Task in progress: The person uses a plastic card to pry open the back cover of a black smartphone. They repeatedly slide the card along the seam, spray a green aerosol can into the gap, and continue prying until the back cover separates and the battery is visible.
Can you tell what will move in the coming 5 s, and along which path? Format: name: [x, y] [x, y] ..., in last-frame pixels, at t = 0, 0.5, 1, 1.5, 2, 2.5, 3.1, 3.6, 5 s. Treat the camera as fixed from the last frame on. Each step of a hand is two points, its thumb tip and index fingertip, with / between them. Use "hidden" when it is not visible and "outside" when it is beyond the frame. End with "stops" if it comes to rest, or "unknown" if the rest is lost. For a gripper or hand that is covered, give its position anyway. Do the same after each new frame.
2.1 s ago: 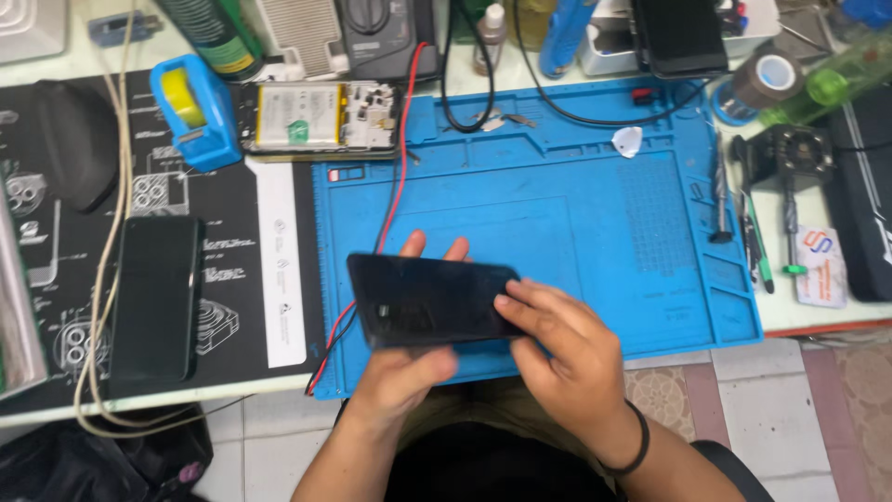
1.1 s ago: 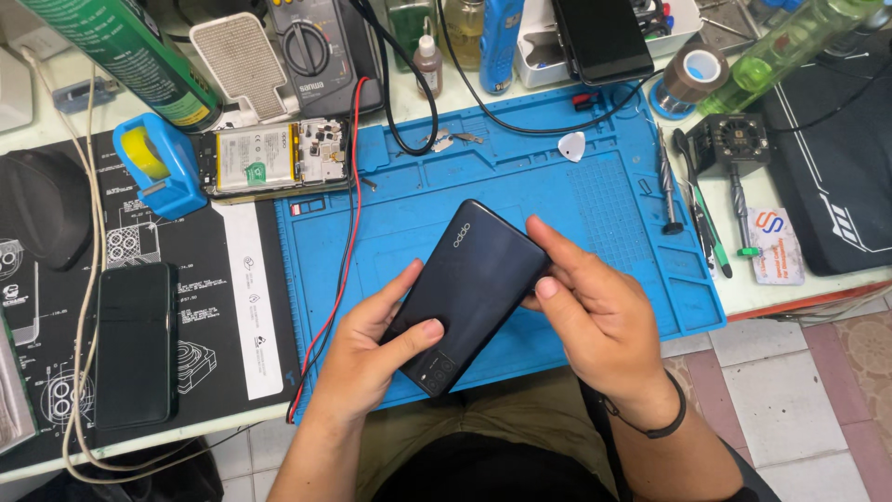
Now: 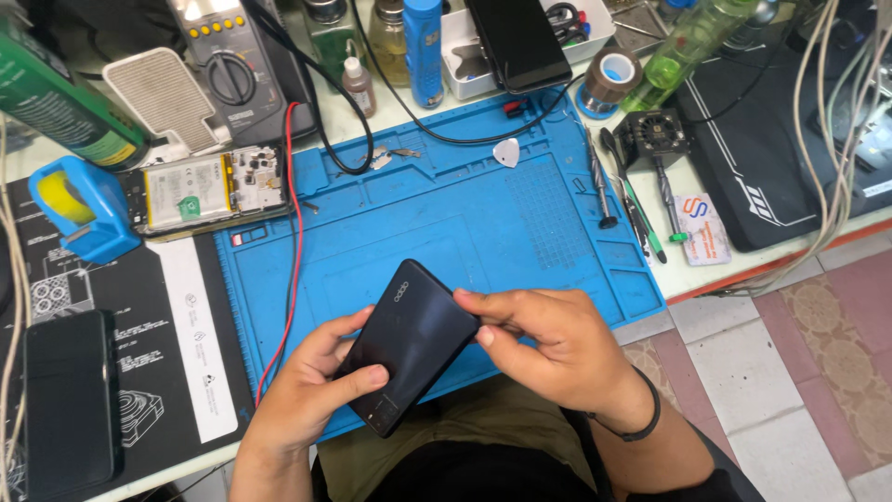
black Oppo smartphone: [408, 344] [418, 352] [418, 346] [391, 344] [396, 359] [389, 366] hidden hidden [409, 367]
white plastic card with logo: [702, 229] [702, 229] [702, 229] [702, 229] [702, 229] [702, 229] [702, 229] [702, 229] [695, 246]
left hand: [374, 375]/[373, 317] [385, 382]/[386, 321] [389, 374]/[388, 317] [400, 369]/[361, 311] [412, 394]/[415, 371] [406, 401]/[411, 375] [385, 393]/[412, 358] [381, 393]/[416, 363] [397, 370]/[404, 354]
right hand: [486, 334]/[465, 298] [500, 353]/[485, 320] [501, 340]/[489, 316] [469, 366]/[449, 345] [447, 379]/[421, 360] [438, 379]/[421, 362] [441, 375]/[435, 358] [440, 392]/[429, 370] [686, 271]/[725, 271]

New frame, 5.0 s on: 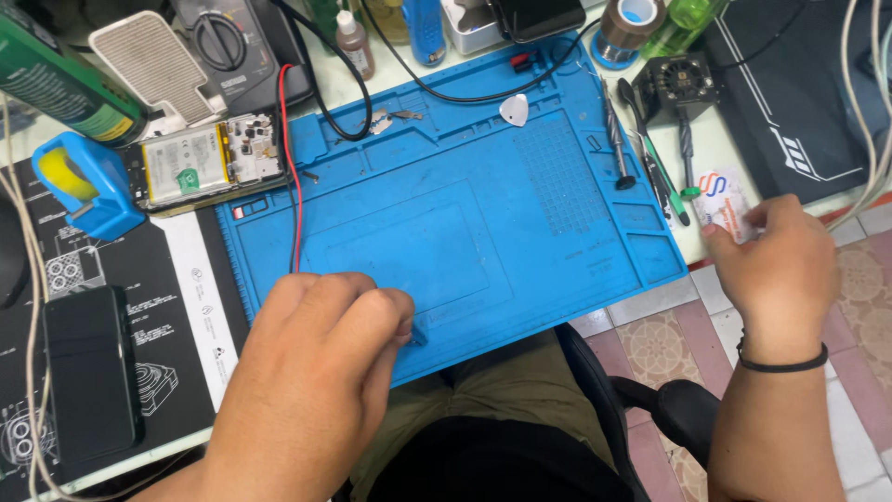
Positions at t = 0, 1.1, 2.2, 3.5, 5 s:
black Oppo smartphone: [410, 332] [386, 320] [364, 292] [369, 290] [399, 314]
white plastic card with logo: [722, 206] [514, 294] [456, 262] [480, 231] [480, 295]
left hand: [398, 335]/[404, 318] [408, 335]/[376, 279] [405, 302]/[350, 276] [407, 300]/[358, 267] [395, 330]/[405, 291]
right hand: [711, 233]/[755, 232] [458, 313]/[462, 291] [420, 284]/[411, 263] [456, 262]/[448, 252] [452, 312]/[444, 291]

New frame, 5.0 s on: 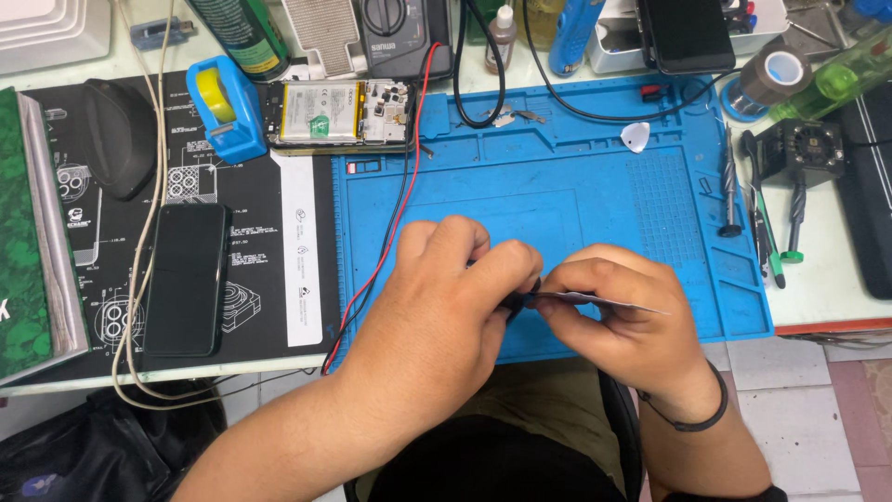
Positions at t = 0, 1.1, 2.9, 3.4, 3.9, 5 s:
black Oppo smartphone: [513, 298] [455, 264] [462, 283] [458, 279] [458, 279] [489, 275]
white plastic card with logo: [596, 300] [530, 208] [521, 223] [509, 195] [510, 198] [591, 255]
green aerosol can: [243, 31] [243, 31] outside [706, 314] [651, 309] [755, 176]
left hand: [500, 312]/[530, 278] [458, 223]/[432, 177] [448, 255]/[443, 230] [447, 253]/[434, 227] [444, 254]/[434, 228] [478, 288]/[465, 244]
right hand: [545, 310]/[547, 289] [522, 240]/[505, 228] outside [638, 280]/[633, 174] [600, 273]/[591, 176] [591, 291]/[624, 222]

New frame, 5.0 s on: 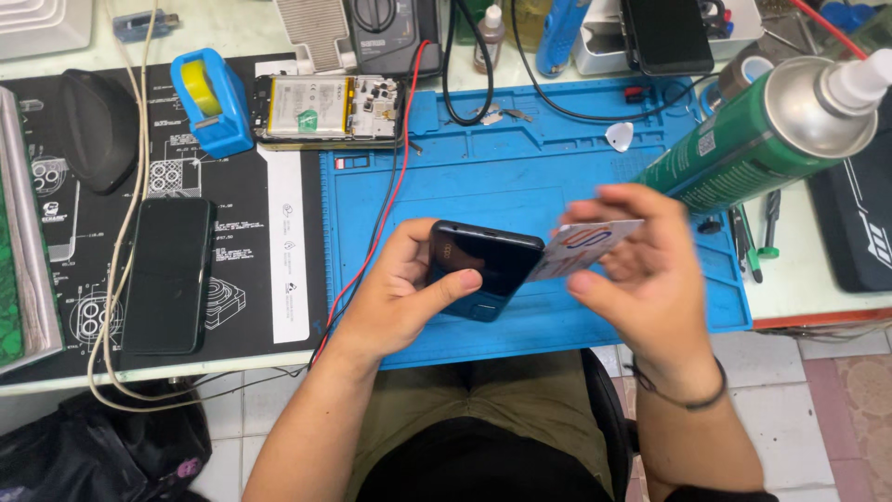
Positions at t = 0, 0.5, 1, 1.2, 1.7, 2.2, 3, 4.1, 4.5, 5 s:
black Oppo smartphone: [481, 268] [488, 279] [497, 293] [502, 288] [500, 300] [501, 303] [476, 283] [487, 283] stops
white plastic card with logo: [583, 247] [558, 262] [539, 284] [548, 286] [540, 302] [538, 311] [556, 314] [555, 329] [551, 335] [542, 326]
left hand: [471, 280]/[457, 236] [478, 289]/[500, 255] [526, 314]/[513, 267] [538, 295]/[514, 266] [524, 306]/[515, 275] [521, 309]/[518, 282] [517, 313]/[514, 281] [511, 318]/[512, 285] [514, 316]/[512, 285] [519, 310]/[497, 269]
right hand: [582, 281]/[614, 214] [525, 292]/[525, 267] [516, 310]/[516, 293] [515, 309]/[517, 292] [512, 317]/[514, 307] [512, 322]/[515, 308] [517, 326]/[528, 316] [510, 332]/[529, 318] [507, 336]/[517, 314] [513, 334]/[520, 321]

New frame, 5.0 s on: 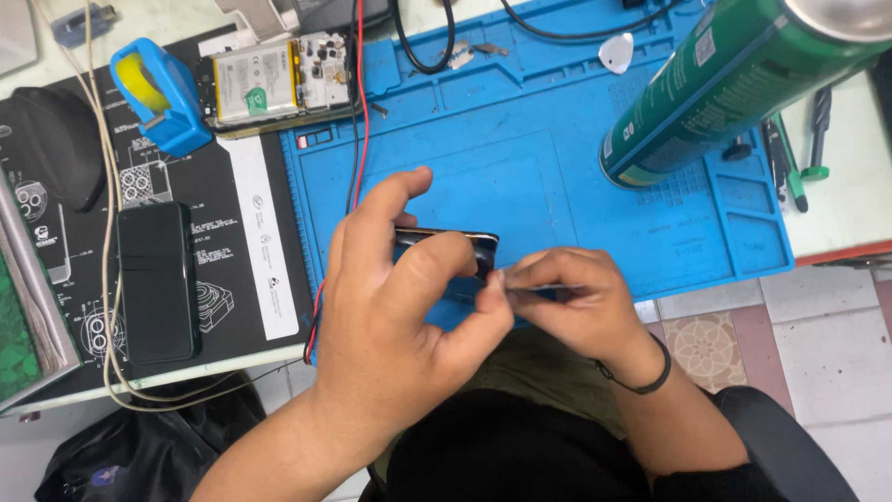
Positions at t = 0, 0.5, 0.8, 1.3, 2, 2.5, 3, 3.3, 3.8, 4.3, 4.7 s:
black Oppo smartphone: [452, 255] [450, 250] [460, 255] [498, 242] [432, 297] [424, 296] [419, 294] stops
white plastic card with logo: [544, 289] [580, 217] [538, 218] [539, 218] [541, 218] [541, 218] [538, 215] [560, 211] [587, 315] [562, 339] [566, 329]
left hand: [494, 286]/[453, 246] [505, 277]/[404, 214] [508, 294]/[439, 192] [515, 303]/[508, 188] [466, 323]/[450, 310] [482, 317]/[464, 298] [489, 313]/[471, 302] [484, 313]/[472, 306] [486, 313]/[474, 306] [481, 322]/[485, 306] [481, 323]/[490, 301]
right hand: [511, 301]/[516, 287] [548, 253]/[554, 225] [556, 241]/[566, 194] [546, 275]/[550, 210] [514, 316]/[533, 295] [518, 315]/[527, 289] [546, 262]/[577, 195] [549, 250]/[557, 219] [552, 328]/[547, 293] [548, 337]/[533, 295] [541, 336]/[532, 290]

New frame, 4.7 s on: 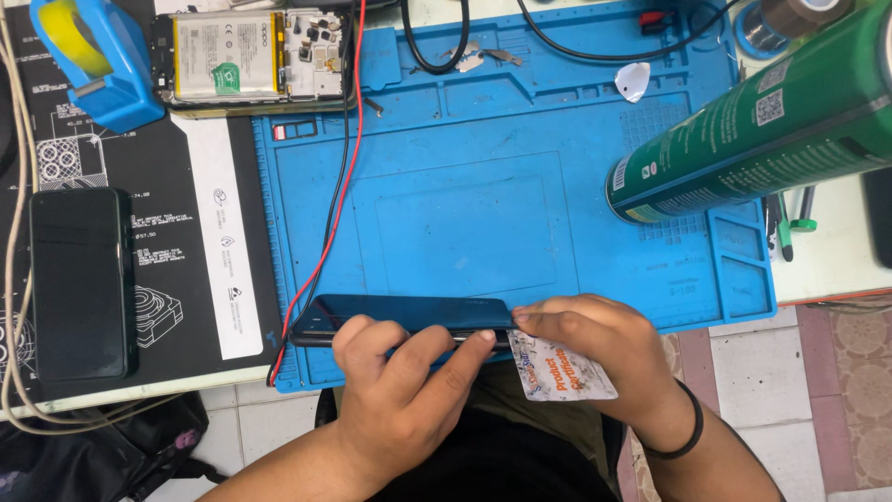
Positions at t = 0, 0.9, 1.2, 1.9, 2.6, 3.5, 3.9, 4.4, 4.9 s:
green aerosol can: [760, 128] [760, 128] [760, 128] [760, 128] [785, 151] [694, 363] [814, 304] [712, 345] [684, 344]
right hand: [530, 368]/[524, 321] [531, 357]/[524, 315] [526, 364]/[527, 317] [547, 396]/[537, 310] [734, 188]/[831, 110] [673, 408]/[652, 314] [757, 297]/[803, 233] [690, 390]/[670, 298] [676, 404]/[630, 308]

